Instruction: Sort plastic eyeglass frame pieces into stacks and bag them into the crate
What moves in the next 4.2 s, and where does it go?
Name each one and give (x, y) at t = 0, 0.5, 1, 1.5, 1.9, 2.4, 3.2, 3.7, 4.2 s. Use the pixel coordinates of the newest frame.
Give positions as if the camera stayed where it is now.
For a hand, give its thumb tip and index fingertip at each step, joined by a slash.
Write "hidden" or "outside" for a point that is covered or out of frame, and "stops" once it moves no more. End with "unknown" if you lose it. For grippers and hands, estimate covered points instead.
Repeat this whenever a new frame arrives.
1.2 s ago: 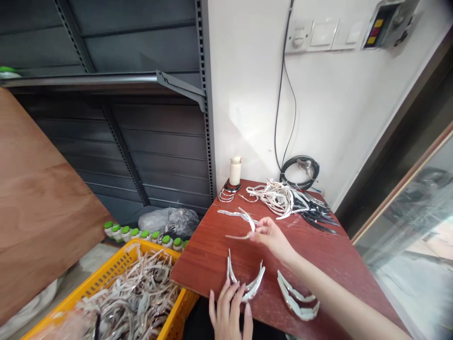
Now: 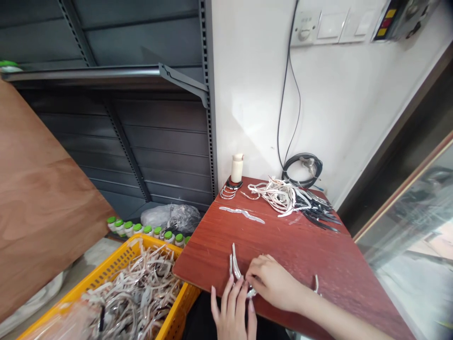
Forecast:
white curved eyeglass frame piece: (251, 196) (252, 196) (253, 191) (252, 260) (252, 260) (246, 263) (240, 265) (250, 273) (250, 273)
right hand: (250, 275)/(251, 286) (261, 204)/(257, 202) (253, 197)/(254, 199) (255, 257)/(252, 240) (255, 258)/(252, 260) (255, 259)/(249, 256) (248, 269)/(246, 277) (266, 192)/(265, 190) (266, 183)/(266, 187)

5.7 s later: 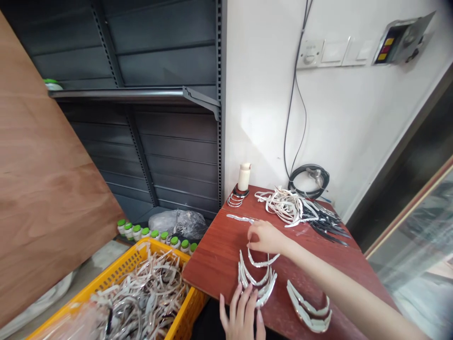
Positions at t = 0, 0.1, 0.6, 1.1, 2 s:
white curved eyeglass frame piece: (261, 264) (252, 260) (253, 279) (253, 269) hidden
right hand: (248, 252)/(248, 247) (253, 261)/(253, 256) (258, 285)/(257, 282) (257, 271)/(255, 275) (260, 291)/(254, 289)

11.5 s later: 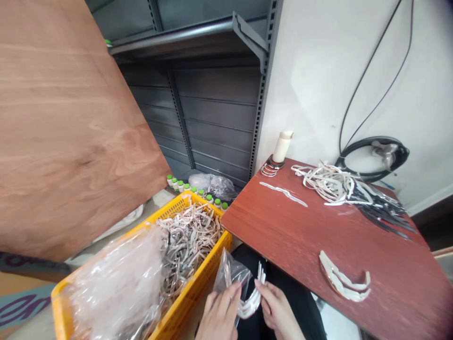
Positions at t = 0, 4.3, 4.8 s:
silvery curved eyeglass frame piece: hidden (274, 227) (293, 255)
right hand: (257, 280)/(263, 301) (262, 246)/(264, 241) (304, 187)/(307, 187)

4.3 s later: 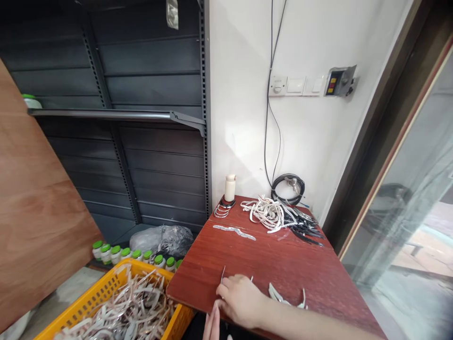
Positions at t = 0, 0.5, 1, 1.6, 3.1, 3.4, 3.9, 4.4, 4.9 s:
silvery curved eyeglass frame piece: (224, 278) (241, 307) stops
white curved eyeglass frame piece: hidden (254, 217) (246, 232) (232, 286) (242, 304) (242, 304) (242, 304) hidden hidden
white curved eyeglass frame piece: hidden hidden hidden hidden (265, 211) (242, 265) (241, 295) (230, 293) (239, 301)
right hand: (216, 307)/(220, 299) (252, 223)/(254, 222) (249, 225)/(247, 230) (226, 278)/(224, 278) (271, 206)/(271, 209) (243, 263)/(246, 262) (223, 272)/(234, 275) (232, 287)/(236, 291) (277, 218)/(280, 219)

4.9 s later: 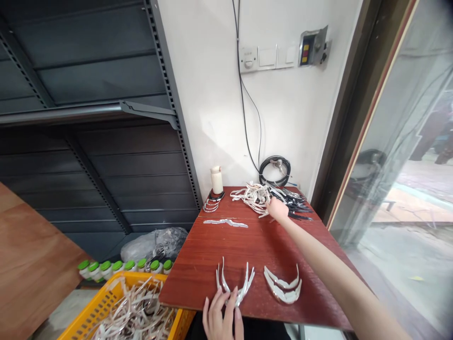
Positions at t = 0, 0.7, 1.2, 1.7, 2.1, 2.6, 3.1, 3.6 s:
white curved eyeglass frame piece: (264, 214) (266, 212) (261, 211) (230, 252) (228, 282) (234, 286) stops
right hand: (266, 202)/(270, 203) (267, 204)/(269, 203) (257, 211)/(259, 209) (234, 251)/(234, 254) (233, 292)/(232, 286) (243, 241)/(240, 243) (269, 211)/(269, 211) (262, 208)/(264, 209)

